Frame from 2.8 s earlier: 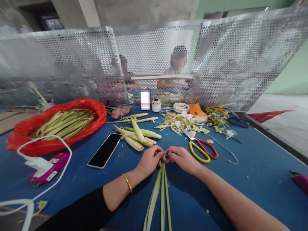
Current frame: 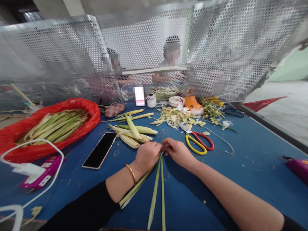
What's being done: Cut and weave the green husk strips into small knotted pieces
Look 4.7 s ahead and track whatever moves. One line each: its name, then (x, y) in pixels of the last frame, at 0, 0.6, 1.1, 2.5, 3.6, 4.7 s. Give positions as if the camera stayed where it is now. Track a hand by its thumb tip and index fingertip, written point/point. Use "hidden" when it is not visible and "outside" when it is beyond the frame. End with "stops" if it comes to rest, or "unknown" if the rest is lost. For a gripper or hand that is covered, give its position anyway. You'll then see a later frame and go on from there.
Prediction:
right hand: (166, 149)/(162, 148) (167, 145)/(165, 146) (163, 147)/(165, 150) (163, 153)/(168, 158) (163, 151)/(168, 156) (166, 150)/(164, 152)

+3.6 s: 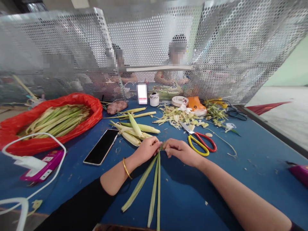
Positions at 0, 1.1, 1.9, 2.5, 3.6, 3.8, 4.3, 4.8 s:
left hand: (163, 142)/(159, 148) (168, 149)/(165, 149) (164, 151)/(161, 149) (160, 146)/(161, 149) (157, 141)/(157, 145) (156, 142)/(156, 145) (163, 139)/(160, 143) (163, 146)/(163, 148)
right hand: (166, 150)/(170, 156) (168, 149)/(167, 151) (168, 146)/(164, 144) (168, 149)/(162, 146) (172, 149)/(172, 153) (169, 152)/(171, 157) (165, 154)/(167, 157) (166, 155)/(169, 159)

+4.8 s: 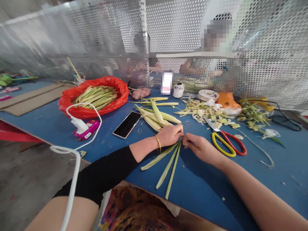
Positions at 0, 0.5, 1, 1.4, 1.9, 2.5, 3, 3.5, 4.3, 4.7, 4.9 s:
bundle of green husk strips: (169, 162) (169, 157) (171, 152) (173, 154) (183, 155) (168, 147) (175, 136) (172, 132) (166, 122) (166, 116) (164, 113)
scissors with red and yellow handles: (222, 137) (222, 137) (222, 137) (222, 137) (222, 137) (222, 137) (222, 137) (222, 137) (222, 137) (216, 133) (226, 128)
left hand: (182, 134)/(181, 136) (178, 126)/(175, 130) (182, 134)/(183, 132) (179, 137)/(184, 122) (176, 123)/(175, 124) (181, 132)/(182, 130) (183, 133)/(193, 125) (179, 131)/(181, 132) (175, 118)/(174, 125) (174, 115)/(171, 123) (170, 112)/(171, 117)
right hand: (185, 143)/(187, 147) (186, 135)/(187, 139) (192, 129)/(191, 132) (186, 134)/(181, 133) (189, 129)/(188, 133) (187, 130)/(189, 136) (187, 130)/(191, 136) (189, 134)/(189, 137) (207, 140)/(202, 140) (223, 139)/(220, 132) (222, 132)/(218, 123)

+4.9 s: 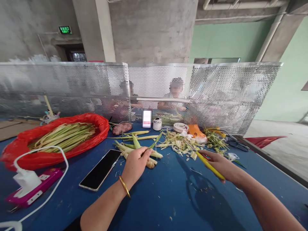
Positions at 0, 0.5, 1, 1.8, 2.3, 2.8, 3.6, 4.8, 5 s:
bundle of green husk strips: (147, 150) (146, 149) (146, 149) (152, 152) (148, 154) (155, 182) (158, 185) (156, 179) (158, 184)
scissors with red and yellow handles: (202, 158) (187, 175) (192, 175) (192, 176) (188, 177) (195, 166) (191, 171) (186, 174) (186, 175)
left hand: (152, 149)/(154, 154) (149, 147)/(149, 156) (150, 148)/(149, 158) (157, 150)/(157, 158) (157, 154)/(150, 149) (176, 181)/(170, 190) (176, 174)/(170, 188) (172, 169)/(171, 170) (175, 172)/(172, 178)
right hand: (201, 164)/(196, 155) (186, 155)/(169, 169) (191, 153)/(170, 169) (191, 154)/(169, 167) (186, 156)/(167, 169) (176, 172)/(178, 152) (174, 171)/(174, 158) (171, 175)/(170, 165) (169, 179)/(171, 177)

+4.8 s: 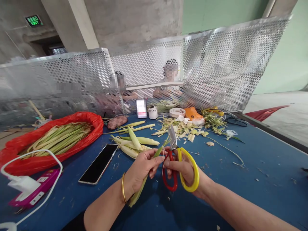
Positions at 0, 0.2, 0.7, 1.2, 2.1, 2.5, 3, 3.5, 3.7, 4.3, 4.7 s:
bundle of green husk strips: (150, 167) (151, 171) (141, 146) (137, 145) (143, 148) (141, 145) (147, 147) (153, 150) (152, 174) (160, 182) (164, 189)
scissors with red and yellow handles: (177, 159) (176, 160) (178, 158) (174, 178) (177, 173) (178, 164) (185, 157) (184, 167) (181, 172) stops
left hand: (165, 155)/(165, 156) (168, 158)/(167, 164) (150, 145)/(146, 152) (142, 145)/(140, 151) (148, 148)/(142, 157) (150, 145)/(147, 152) (177, 121)/(171, 119) (156, 126)/(159, 128) (159, 142)/(162, 146) (171, 152)/(169, 158) (168, 149)/(164, 149)
right hand: (164, 161)/(164, 151) (162, 165)/(164, 163) (179, 142)/(164, 151) (179, 148)/(152, 175) (174, 147)/(156, 169) (166, 154)/(170, 167) (180, 156)/(180, 156) (183, 160)/(180, 161) (172, 141)/(169, 143) (167, 144)/(173, 152) (166, 147)/(168, 153)

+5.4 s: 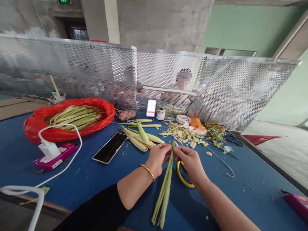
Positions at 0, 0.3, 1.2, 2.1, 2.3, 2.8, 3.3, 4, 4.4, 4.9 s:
left hand: (175, 145)/(172, 148) (174, 146)/(171, 149) (177, 150)/(177, 153) (175, 148)/(175, 152) (176, 147)/(176, 150) (179, 149)/(176, 151) (175, 147)/(175, 150) (175, 146)/(173, 149) (178, 149)/(175, 152) (175, 149)/(173, 152)

